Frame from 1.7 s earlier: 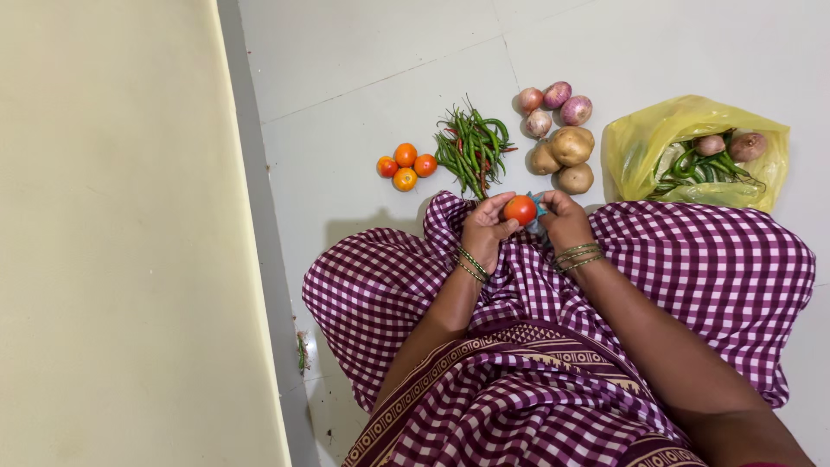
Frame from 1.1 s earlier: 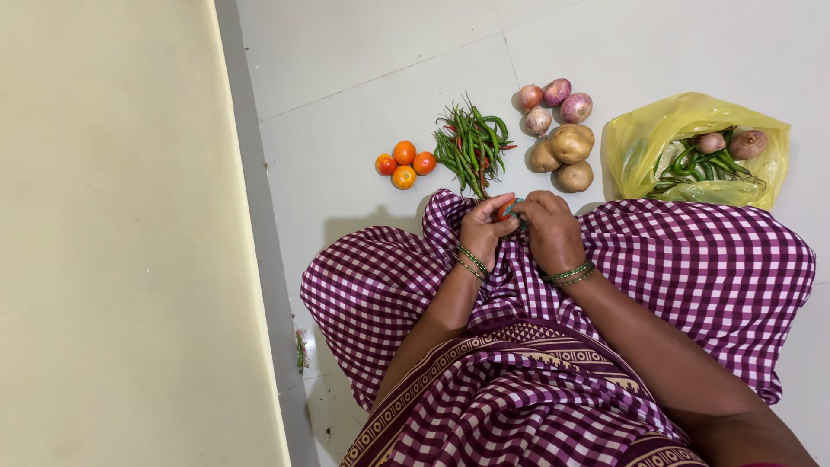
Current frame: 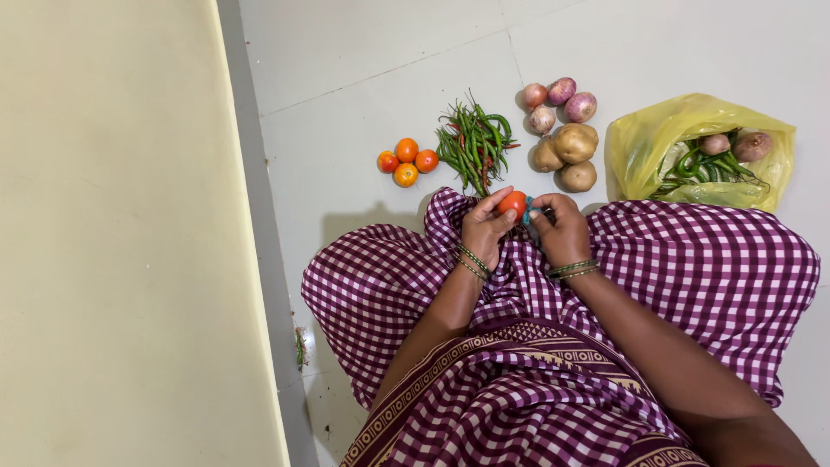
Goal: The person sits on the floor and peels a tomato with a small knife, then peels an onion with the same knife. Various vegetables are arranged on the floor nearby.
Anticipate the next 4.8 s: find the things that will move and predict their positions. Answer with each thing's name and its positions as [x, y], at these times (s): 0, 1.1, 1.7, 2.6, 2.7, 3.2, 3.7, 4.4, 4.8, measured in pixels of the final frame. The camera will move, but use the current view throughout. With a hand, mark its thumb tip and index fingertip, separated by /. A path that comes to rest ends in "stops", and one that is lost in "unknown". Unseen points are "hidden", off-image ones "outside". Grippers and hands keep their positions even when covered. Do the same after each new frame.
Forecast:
left hand: [516, 213]/[510, 189] [518, 211]/[511, 189] [521, 221]/[516, 196] [517, 211]/[507, 187] [518, 214]/[509, 189] [523, 230]/[514, 199] [511, 214]/[504, 195] [520, 222]/[513, 198] [518, 218]/[512, 200]

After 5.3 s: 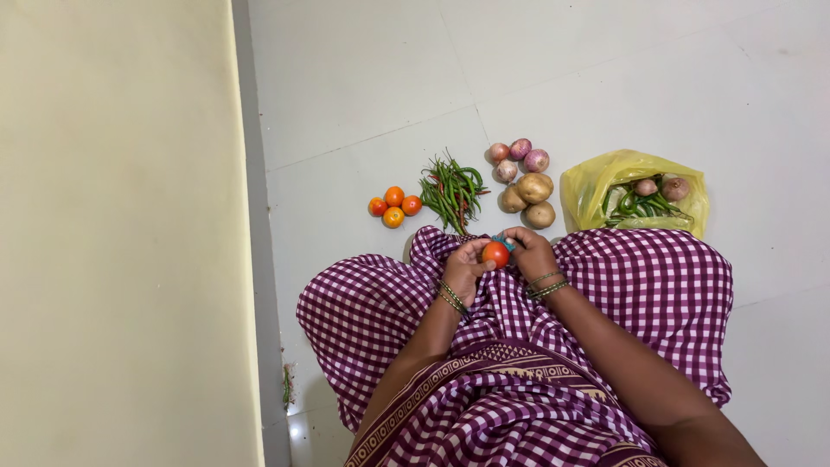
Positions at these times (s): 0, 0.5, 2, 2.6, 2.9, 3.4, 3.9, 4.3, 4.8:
red tomato: [494, 256] [490, 242] [495, 240] [489, 239] [504, 252] [490, 235] [496, 250] [495, 241] [485, 236]
left hand: [497, 263]/[491, 243] [498, 252]/[484, 233] [498, 250]/[485, 230] [497, 250]/[484, 231] [499, 264]/[499, 237] [492, 242]/[483, 222] [499, 254]/[497, 231] [496, 248]/[489, 226] [488, 242]/[481, 230]

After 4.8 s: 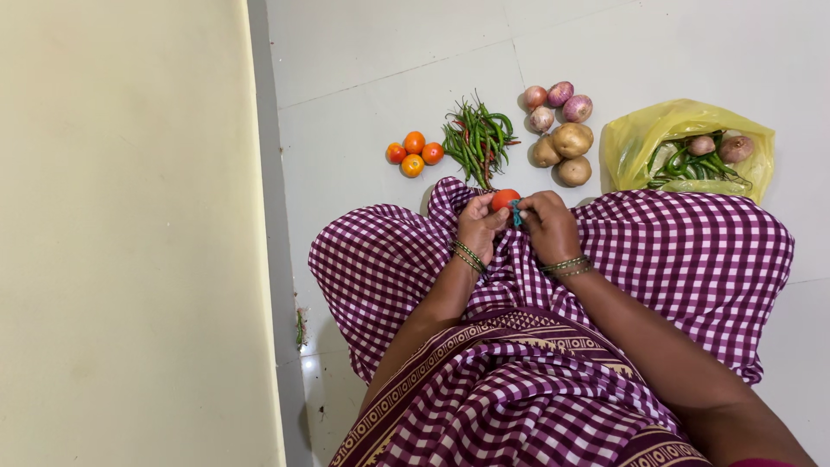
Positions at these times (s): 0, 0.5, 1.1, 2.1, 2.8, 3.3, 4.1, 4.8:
red tomato: [504, 202] [518, 216] [505, 205] [510, 205] [514, 217] [511, 207] [516, 215] [504, 206]
left hand: [508, 209]/[500, 195] [520, 226]/[513, 205] [512, 213]/[504, 195] [512, 212]/[501, 196] [518, 224]/[509, 202] [508, 211]/[503, 194] [522, 224]/[511, 197] [513, 216]/[505, 191]
right hand: [522, 213]/[524, 205] [540, 204]/[527, 198] [522, 209]/[522, 200] [531, 208]/[529, 201] [532, 203]/[526, 197] [532, 206]/[530, 200] [533, 201]/[528, 199] [518, 209]/[520, 198]

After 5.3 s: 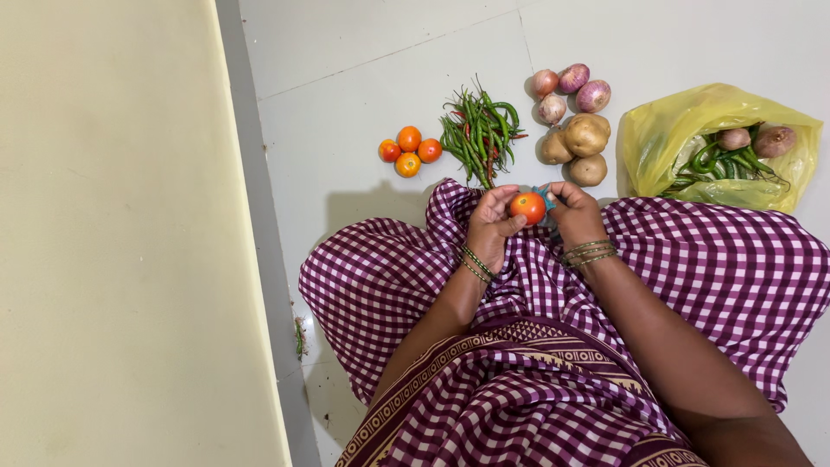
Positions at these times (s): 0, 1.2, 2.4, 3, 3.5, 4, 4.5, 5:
small blue scrap (peeling tool): [546, 198] [546, 200] [548, 199] [521, 204] [542, 200] [525, 209] [536, 204] [529, 210]
right hand: [545, 195]/[540, 191] [548, 196]/[540, 193] [549, 197]/[541, 193] [530, 210]/[528, 201] [547, 198]/[541, 194] [530, 214]/[530, 202] [542, 200]/[537, 196] [533, 210]/[535, 204]

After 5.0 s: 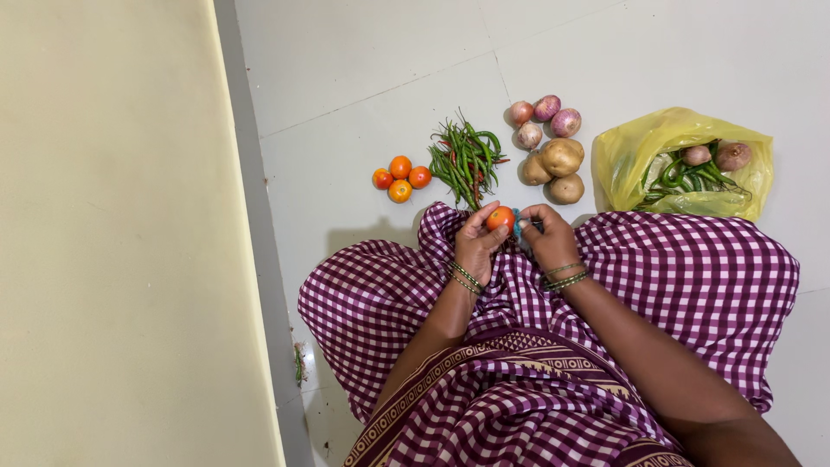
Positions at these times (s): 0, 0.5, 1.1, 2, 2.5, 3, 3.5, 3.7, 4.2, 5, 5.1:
red tomato: [501, 221] [506, 231] [512, 221] [517, 232] [506, 218] [507, 230] [510, 221] [501, 218] [505, 230] [501, 220] [501, 220]
left hand: [508, 227]/[498, 203] [517, 238]/[512, 210] [513, 230]/[507, 204] [520, 242]/[513, 208] [510, 227]/[501, 204] [517, 239]/[512, 212] [513, 232]/[506, 205] [508, 226]/[499, 202] [516, 240]/[512, 210] [511, 230]/[503, 205] [512, 230]/[502, 205]

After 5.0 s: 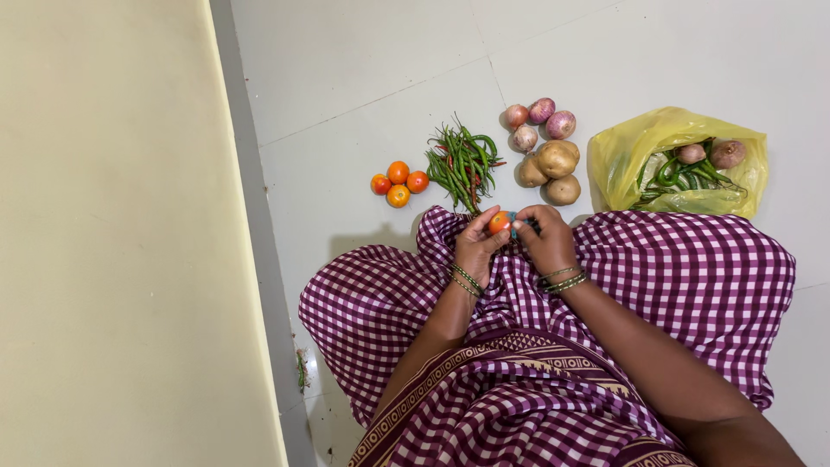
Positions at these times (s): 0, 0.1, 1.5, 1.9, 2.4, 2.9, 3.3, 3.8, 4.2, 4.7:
red tomato: [498, 223] [498, 223] [496, 227] [512, 232] [501, 219] [499, 229] [515, 232] [498, 219] [501, 231] [513, 230]
right hand: [516, 223]/[522, 218] [513, 227]/[518, 219] [511, 230]/[509, 218] [522, 214]/[519, 212] [521, 221]/[521, 218] [511, 224]/[514, 215] [527, 209]/[523, 213] [517, 225]/[520, 222] [512, 225]/[516, 217] [529, 209]/[525, 211]

